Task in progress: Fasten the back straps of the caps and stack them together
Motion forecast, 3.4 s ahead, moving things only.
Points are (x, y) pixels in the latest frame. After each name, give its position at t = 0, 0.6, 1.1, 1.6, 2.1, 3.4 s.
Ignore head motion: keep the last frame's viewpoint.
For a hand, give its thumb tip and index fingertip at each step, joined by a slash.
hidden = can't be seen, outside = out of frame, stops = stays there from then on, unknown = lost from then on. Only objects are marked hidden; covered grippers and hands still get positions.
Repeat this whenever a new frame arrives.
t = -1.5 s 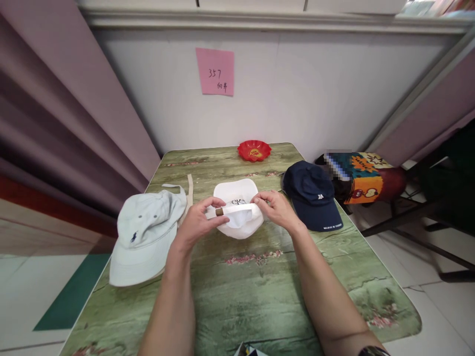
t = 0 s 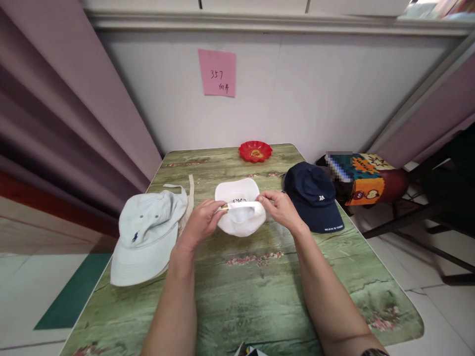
left hand: (226, 210)/(228, 206) (243, 216)/(241, 206) (235, 211)/(238, 210) (236, 215)/(233, 222) (228, 211)/(227, 220) (215, 203)/(219, 205)
right hand: (261, 199)/(258, 207) (244, 210)/(244, 211) (245, 206)/(250, 213) (237, 215)/(238, 218) (244, 210)/(248, 217) (264, 196)/(258, 203)

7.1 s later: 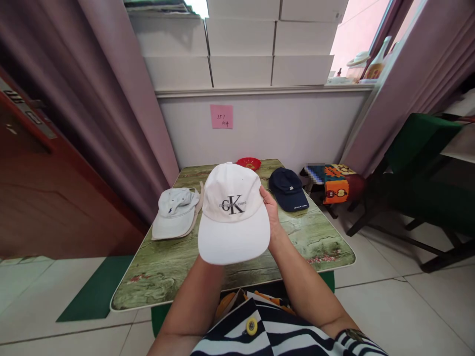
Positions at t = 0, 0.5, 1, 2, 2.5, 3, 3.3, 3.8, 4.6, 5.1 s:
white cap with black CK logo: (233, 211) (230, 216) (240, 208) (234, 202) (233, 208) (230, 218) (228, 219) (250, 188) (286, 173) (288, 181)
right hand: (257, 188)/(241, 185) (254, 189)/(237, 187) (260, 187)/(245, 185) (257, 180)/(242, 179) (254, 184)/(240, 186) (250, 198)/(240, 205) (251, 233)/(245, 225) (271, 193)/(269, 191) (304, 182)/(304, 182) (306, 191)/(308, 192)

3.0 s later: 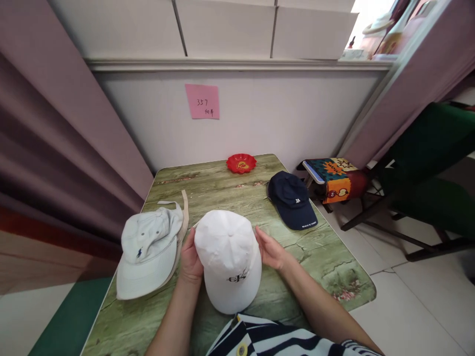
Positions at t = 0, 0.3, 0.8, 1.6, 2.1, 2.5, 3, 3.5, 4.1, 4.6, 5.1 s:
white cap with black CK logo: (229, 257) (226, 259) (252, 212) (293, 184) (294, 192) stops
white cap with navy polo player logo: (148, 249) (148, 249) (148, 249) (148, 249) (148, 249) (148, 249) (148, 249) (148, 249) (149, 250) (149, 237) (229, 235)
left hand: (199, 229)/(206, 222) (196, 231)/(202, 225) (206, 235)/(223, 235) (226, 246)/(230, 242) (226, 247)/(230, 242) (226, 247)/(230, 243) (227, 250)/(231, 246) (226, 251)/(227, 248) (164, 239)/(152, 237) (135, 223)/(133, 229) (228, 223)/(227, 229)
right hand: (254, 228)/(241, 236) (262, 288)/(249, 267) (280, 219)/(276, 212) (314, 193)/(313, 192) (315, 203)/(316, 202) (317, 206)/(319, 205) (318, 210)/(328, 203) (241, 218)/(239, 216) (236, 222)/(234, 221) (234, 221)/(230, 222) (238, 221)/(224, 227)

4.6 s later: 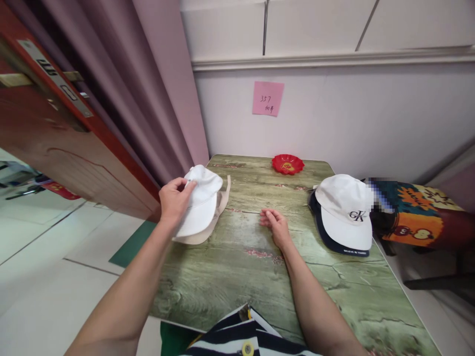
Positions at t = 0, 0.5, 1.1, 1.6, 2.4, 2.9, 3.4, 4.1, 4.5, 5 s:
white cap with navy polo player logo: (199, 199) (260, 223) (266, 227) (254, 227) (263, 230) (269, 212) (269, 228) (268, 210) (262, 223) (266, 231)
left hand: (194, 183)/(192, 187) (263, 210)/(260, 215) unknown
right hand: (267, 212)/(263, 212) (271, 212)/(257, 214) (300, 208)/(267, 200) (296, 200)/(273, 192) (301, 196)/(281, 192) (311, 200)/(297, 195) unknown

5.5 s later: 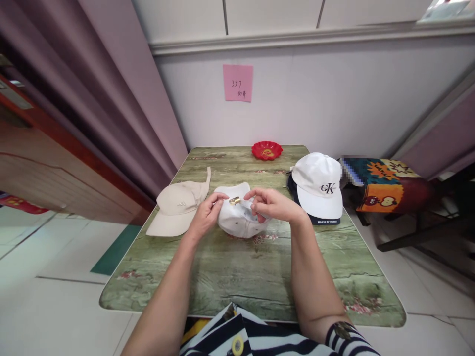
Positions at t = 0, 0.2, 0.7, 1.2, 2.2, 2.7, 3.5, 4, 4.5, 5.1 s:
left hand: (225, 201)/(228, 201) (238, 213)/(234, 208) (218, 203)/(218, 200) (238, 212)/(233, 203) (221, 199)/(218, 194) (225, 210)/(224, 200) (226, 208)/(229, 198) (229, 211)/(225, 203) (230, 211)/(226, 202) (228, 210)/(227, 206)
right hand: (252, 209)/(246, 203) (249, 205)/(246, 198) (245, 200)/(240, 183) (237, 197)/(242, 198) (244, 197)/(247, 205) (244, 187)/(246, 198) (240, 197)/(241, 202) (237, 201)/(238, 206) (239, 201)/(242, 208) (242, 202)/(245, 207)

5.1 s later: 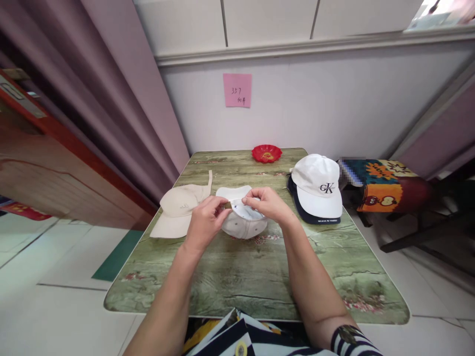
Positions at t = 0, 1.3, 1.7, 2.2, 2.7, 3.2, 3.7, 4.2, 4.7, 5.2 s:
left hand: (230, 209)/(229, 206) (230, 201)/(229, 197) (235, 199)/(234, 194) (240, 199)/(238, 195) (237, 204)/(235, 201) (236, 207)/(233, 205) (238, 208)/(235, 206) (231, 208)/(229, 205) (230, 210)/(228, 208) (231, 211)/(229, 211)
right hand: (243, 201)/(246, 207) (240, 198)/(241, 203) (242, 199)/(243, 203) (243, 197)/(244, 202) (243, 203)/(243, 207) (244, 204)/(243, 207) (240, 206)/(241, 209) (244, 206)/(244, 210) (241, 211)/(241, 214) (240, 207)/(244, 216)

